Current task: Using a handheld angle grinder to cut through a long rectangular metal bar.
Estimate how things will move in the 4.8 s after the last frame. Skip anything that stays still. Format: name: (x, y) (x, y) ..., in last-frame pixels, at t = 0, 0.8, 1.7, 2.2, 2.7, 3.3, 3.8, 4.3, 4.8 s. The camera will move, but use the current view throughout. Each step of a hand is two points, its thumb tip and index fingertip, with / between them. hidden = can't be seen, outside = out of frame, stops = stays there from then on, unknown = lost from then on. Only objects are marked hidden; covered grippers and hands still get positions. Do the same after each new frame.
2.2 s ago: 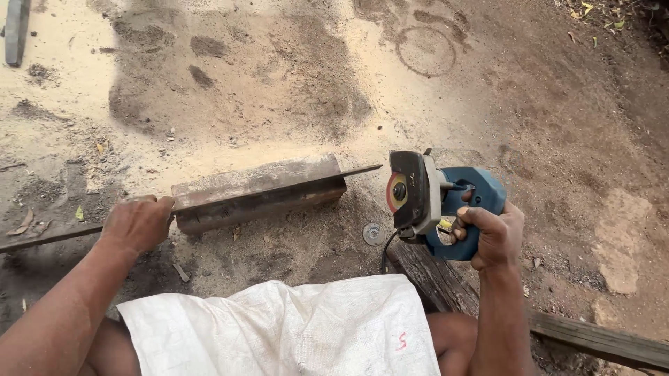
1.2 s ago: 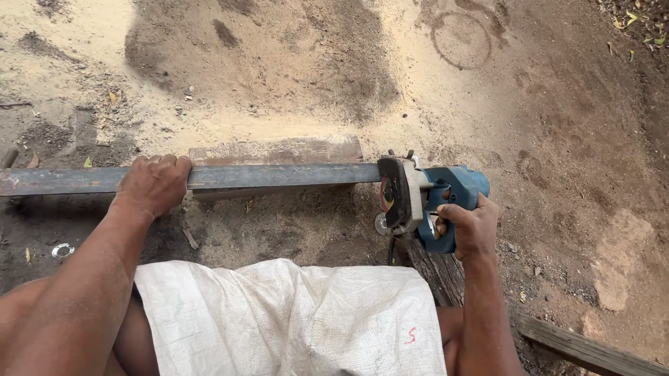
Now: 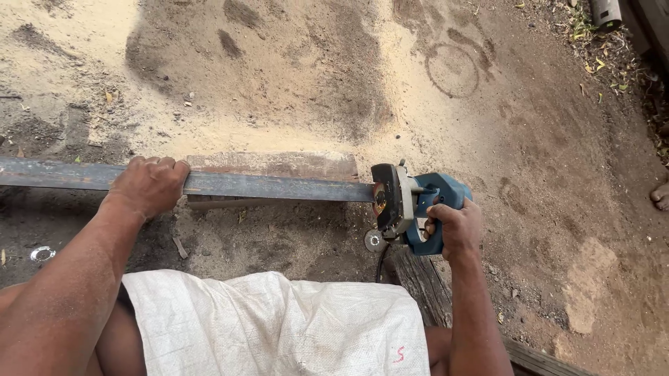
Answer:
blue handheld angle grinder: (418, 207) (420, 203) (474, 231) (482, 237) (480, 237) (452, 233) (436, 226) (416, 204) (409, 202)
long flat metal bar with end pins: (178, 182) (171, 181) (177, 177) (178, 172) (179, 172) (173, 178) (175, 182) (170, 173) (165, 175)
left hand: (176, 172)/(172, 176) (177, 171)/(179, 172) (152, 181)/(150, 178) (141, 202)/(145, 179) (151, 184)/(146, 174) (154, 182)/(147, 174) (146, 185)/(152, 174) (161, 173)/(164, 167) (168, 176)/(171, 171)
right hand: (431, 209)/(434, 202) (435, 203)/(438, 198) (492, 240)/(493, 231) (499, 248)/(502, 238) (495, 247)/(498, 236) (472, 248)/(473, 234) (450, 237)/(453, 224) (429, 211)/(432, 200) (421, 209)/(424, 198)

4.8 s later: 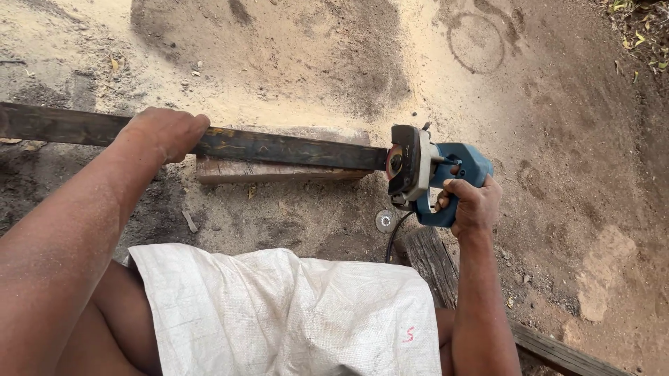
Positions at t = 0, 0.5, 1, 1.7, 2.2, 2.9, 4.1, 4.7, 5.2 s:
blue handheld angle grinder: (436, 174) (433, 170) (436, 159) (515, 219) (530, 210) (535, 211) (542, 223) (587, 262) hidden
long flat metal bar with end pins: (183, 138) (181, 138) (184, 141) (219, 117) (234, 102) (285, 97) (359, 113) (369, 119) (387, 112)
left hand: (186, 140)/(188, 134) (187, 138)/(187, 135) (193, 137)/(190, 135) (208, 145)/(206, 87) (260, 153)/(265, 85) (288, 148)/(288, 69) (364, 129)/(337, 123) (387, 209)/(368, 208) (379, 228)/(364, 219)
right hand: (449, 182)/(452, 171) (447, 177)/(449, 166) (444, 164)/(449, 157) (532, 232)/(539, 219) (544, 225)/(552, 216) (546, 224)/(552, 217) (550, 230)/(556, 225) (605, 281)/(615, 272) unknown

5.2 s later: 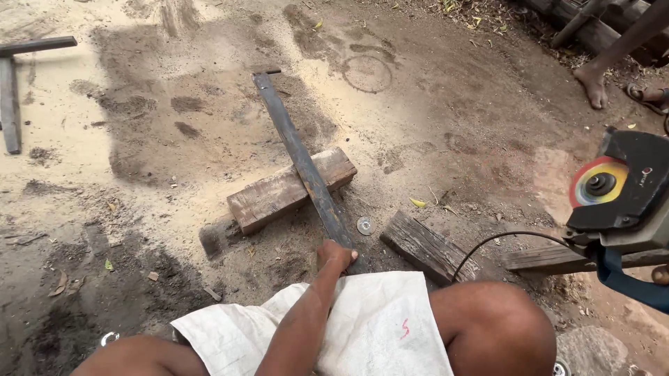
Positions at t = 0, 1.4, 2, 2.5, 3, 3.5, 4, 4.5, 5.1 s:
blue handheld angle grinder: hidden (580, 261) hidden hidden (462, 158) (310, 155) (307, 165) stops
long flat metal bar with end pins: (305, 169) (308, 235) (311, 233) (301, 223) stops
left hand: (354, 259)/(340, 260) (323, 262)/(320, 261) (336, 275)/(308, 260) (327, 261)/(307, 261) (367, 218)/(359, 233) (365, 195)/(331, 178) (347, 161)/(320, 166) (350, 169)/(319, 157) (354, 171)/(317, 161)

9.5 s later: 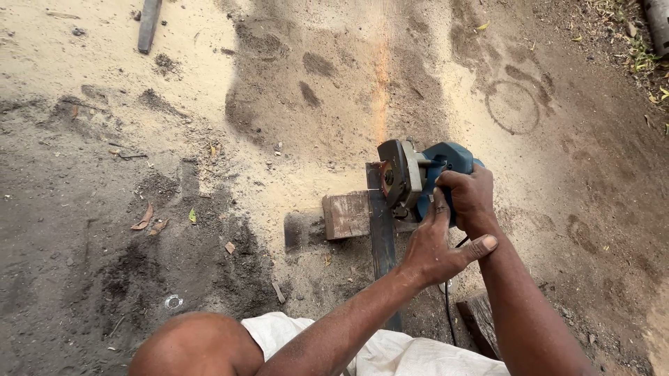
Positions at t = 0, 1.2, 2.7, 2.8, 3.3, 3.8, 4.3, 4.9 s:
left hand: (492, 245)/(435, 191) (476, 236)/(436, 190) (477, 243)/(432, 193) (474, 244)/(431, 192) (471, 232)/(427, 186) (473, 237)/(433, 184) (473, 241)/(426, 190) (469, 237)/(427, 189)

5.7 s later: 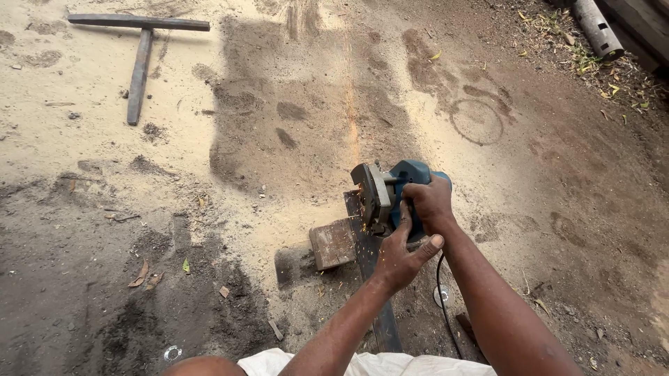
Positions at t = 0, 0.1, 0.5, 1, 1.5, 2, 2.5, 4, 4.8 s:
blue handheld angle grinder: (393, 194) (395, 195) (395, 196) (394, 195) (393, 196) (394, 194) (396, 193) (392, 183) (387, 182)
left hand: (438, 243)/(402, 204) (444, 245)/(402, 205) (446, 247)/(401, 207) (441, 244)/(402, 207) (439, 243)/(400, 207) (439, 243)/(400, 205) (442, 243)/(400, 205) (430, 230)/(394, 198) (425, 227)/(389, 194)

